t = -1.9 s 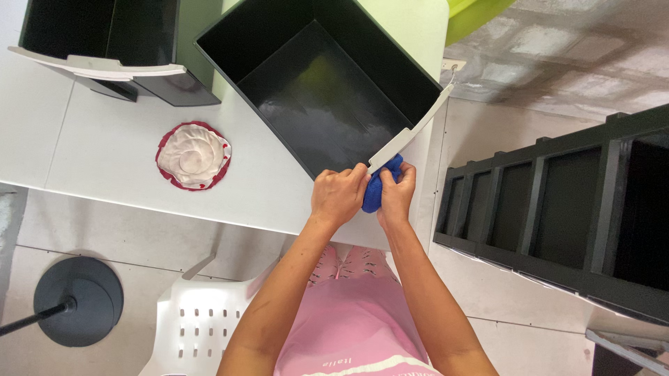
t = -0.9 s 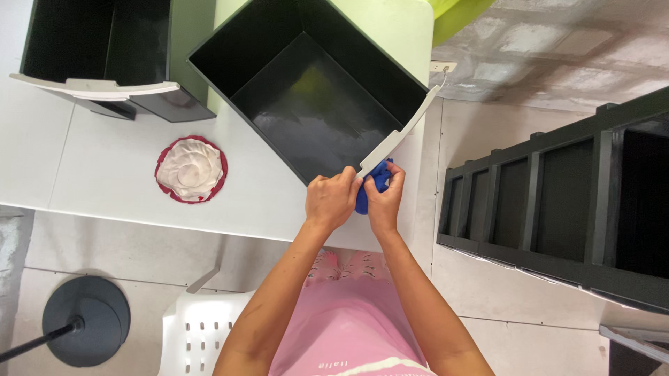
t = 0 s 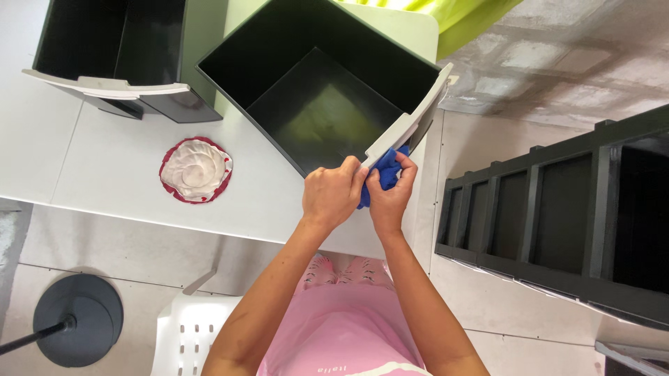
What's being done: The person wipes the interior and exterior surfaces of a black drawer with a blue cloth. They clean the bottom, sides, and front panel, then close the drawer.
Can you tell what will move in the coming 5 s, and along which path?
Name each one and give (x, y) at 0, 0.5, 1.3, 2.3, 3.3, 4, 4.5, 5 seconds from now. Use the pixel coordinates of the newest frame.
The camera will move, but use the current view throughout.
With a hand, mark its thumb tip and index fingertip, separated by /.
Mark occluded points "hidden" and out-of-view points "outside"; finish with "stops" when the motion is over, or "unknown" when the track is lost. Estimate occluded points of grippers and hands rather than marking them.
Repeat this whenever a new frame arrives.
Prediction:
black plastic drawer with grey handle: (324, 92) (332, 97) (340, 94) (341, 78) (348, 83) (351, 67) (353, 69) (346, 68)
blue cloth: (383, 173) (389, 166) (367, 157) (364, 178) (380, 166) (375, 146) (375, 153) (398, 144)
left hand: (366, 167)/(354, 176) (363, 152)/(358, 165) (350, 130)/(356, 144) (321, 88)/(346, 117) (315, 73)/(351, 102) (311, 70)/(341, 92) (347, 91)/(356, 99) (334, 90)/(343, 95)
right hand: (374, 170)/(394, 156) (380, 162)/(402, 145) (356, 166)/(364, 144) (319, 174)/(320, 169) (387, 144)/(391, 138) (355, 129)/(359, 112) (368, 142)/(374, 126) (403, 136)/(409, 121)

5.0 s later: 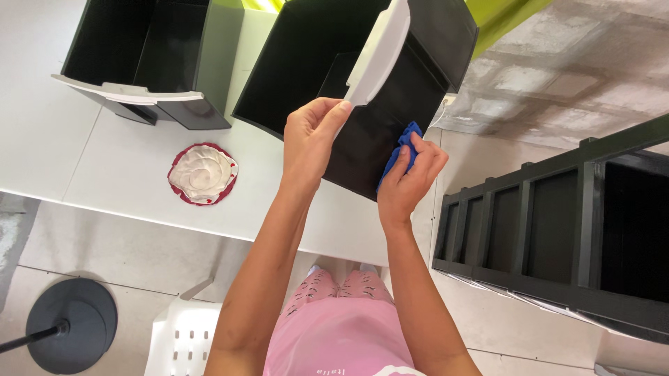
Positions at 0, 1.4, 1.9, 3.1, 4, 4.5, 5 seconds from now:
black plastic drawer with grey handle: (358, 84) (350, 83) (353, 88) (355, 97) (351, 119) (355, 124) (357, 127)
blue cloth: (402, 155) (400, 170) (399, 159) (356, 177) (335, 195) (344, 186) (345, 191)
left hand: (347, 102)/(354, 107) (320, 96)/(330, 101) (309, 113)/(317, 122) (337, 137)/(312, 96) (324, 107)/(309, 105) (331, 104)/(314, 101) (337, 110)/(321, 106)
right hand: (407, 148)/(413, 134) (412, 153)/(417, 144) (411, 143)/(408, 135) (356, 137)/(354, 132) (333, 151)/(329, 138) (346, 165)/(329, 145) (352, 173)/(336, 136)

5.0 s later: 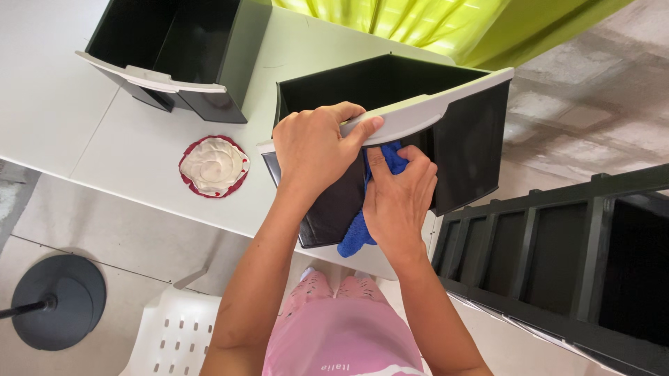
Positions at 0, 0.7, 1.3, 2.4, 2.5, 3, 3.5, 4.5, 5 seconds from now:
black plastic drawer with grey handle: (395, 138) (395, 136) (391, 131) (388, 135) (388, 135) (389, 134) (386, 134) (372, 126) (368, 120)
blue cloth: (371, 198) (374, 192) (376, 189) (374, 194) (374, 194) (377, 191) (389, 185) (397, 177) (384, 165)
left hand: (380, 120)/(361, 113) (378, 117)/(359, 111) (378, 113)/(359, 107) (379, 123)/(360, 117) (380, 126)/(361, 120) (378, 127)/(359, 120) (377, 126)/(358, 120) (338, 105)/(323, 102) (326, 101)/(312, 103)
right hand: (379, 182)/(371, 144) (376, 182)/(366, 144) (385, 175)/(373, 148) (381, 185)/(370, 148) (382, 183)/(373, 145) (385, 181)/(385, 145) (395, 172)/(407, 138) (397, 194)/(401, 165) (390, 195)/(379, 163)

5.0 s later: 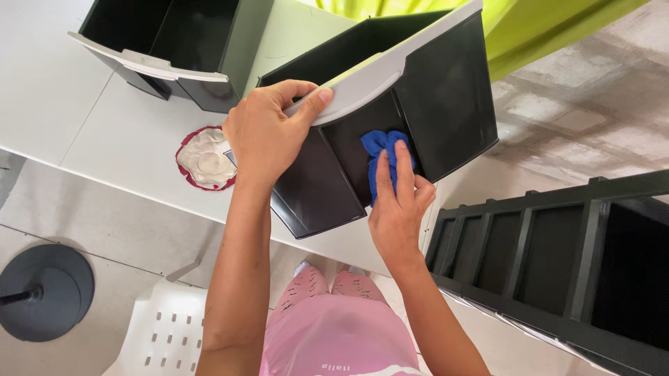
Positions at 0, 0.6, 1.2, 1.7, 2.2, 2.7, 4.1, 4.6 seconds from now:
black plastic drawer with grey handle: (371, 113) (368, 120) (364, 113) (362, 109) (359, 108) (351, 107) (339, 107) (367, 106)
blue cloth: (385, 159) (359, 150) (354, 176) (355, 176) (357, 145) (356, 148) (362, 126) (364, 153)
left hand: (329, 92)/(314, 93) (332, 101)/(315, 99) (314, 91)/(301, 95) (305, 89)/(295, 94) (306, 100)/(293, 106) (313, 119)/(302, 121) (317, 154)/(290, 146) (306, 158)/(292, 160)
right hand: (389, 189)/(380, 157) (361, 179)/(332, 152) (363, 200)/(348, 186) (365, 205)/(345, 181) (358, 168)/(343, 143) (349, 166)/(348, 137) (356, 142)/(348, 110) (350, 152)/(331, 128)

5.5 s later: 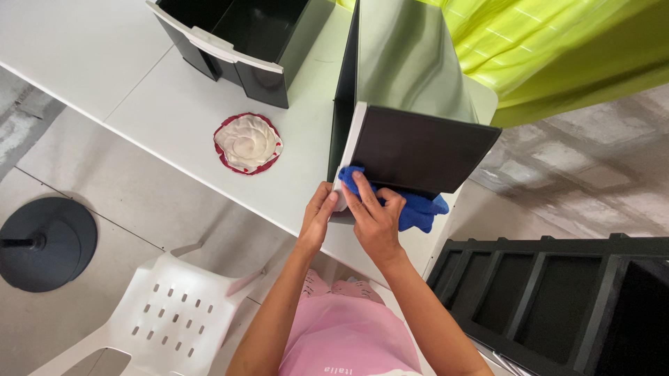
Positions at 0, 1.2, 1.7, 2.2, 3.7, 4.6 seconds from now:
black plastic drawer with grey handle: (408, 110) (406, 115) (401, 113) (400, 112) (396, 118) (395, 119)
blue cloth: (402, 204) (387, 217) (377, 208) (365, 197) (432, 192) (402, 191)
right hand: (360, 198)/(344, 184) (356, 219)/(343, 208) (354, 207)/(341, 191) (342, 198)/(339, 180) (423, 208)/(435, 186) (371, 198)/(398, 178)

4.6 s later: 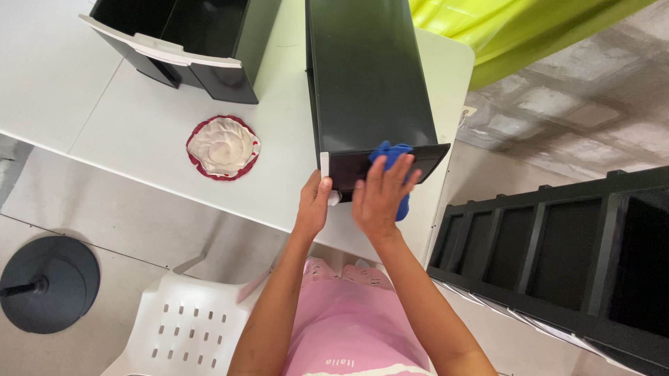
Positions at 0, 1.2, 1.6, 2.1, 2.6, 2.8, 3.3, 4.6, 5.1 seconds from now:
black plastic drawer with grey handle: (371, 94) (367, 88) (366, 85) (368, 84) (372, 90) (376, 93) (373, 102) (389, 125) (383, 129)
blue cloth: (391, 167) (413, 167) (423, 159) (411, 174) (408, 191) (405, 199) (397, 210) (352, 213) (335, 205)
left hand: (327, 177)/(336, 180) (327, 176)/(337, 176) (328, 177)/(338, 172) (328, 171)/(330, 185) (336, 158)/(324, 168) (338, 152)/(324, 170) (311, 151)/(296, 173) (280, 143)/(291, 173) (276, 144)/(285, 171)
right hand: (361, 180)/(384, 155) (395, 170)/(437, 153) (431, 153)/(448, 134) (441, 142)/(438, 145) (436, 165)/(433, 166) (435, 177)/(432, 178) (406, 196)/(404, 193) (334, 190)/(313, 175) (330, 194)/(310, 179)

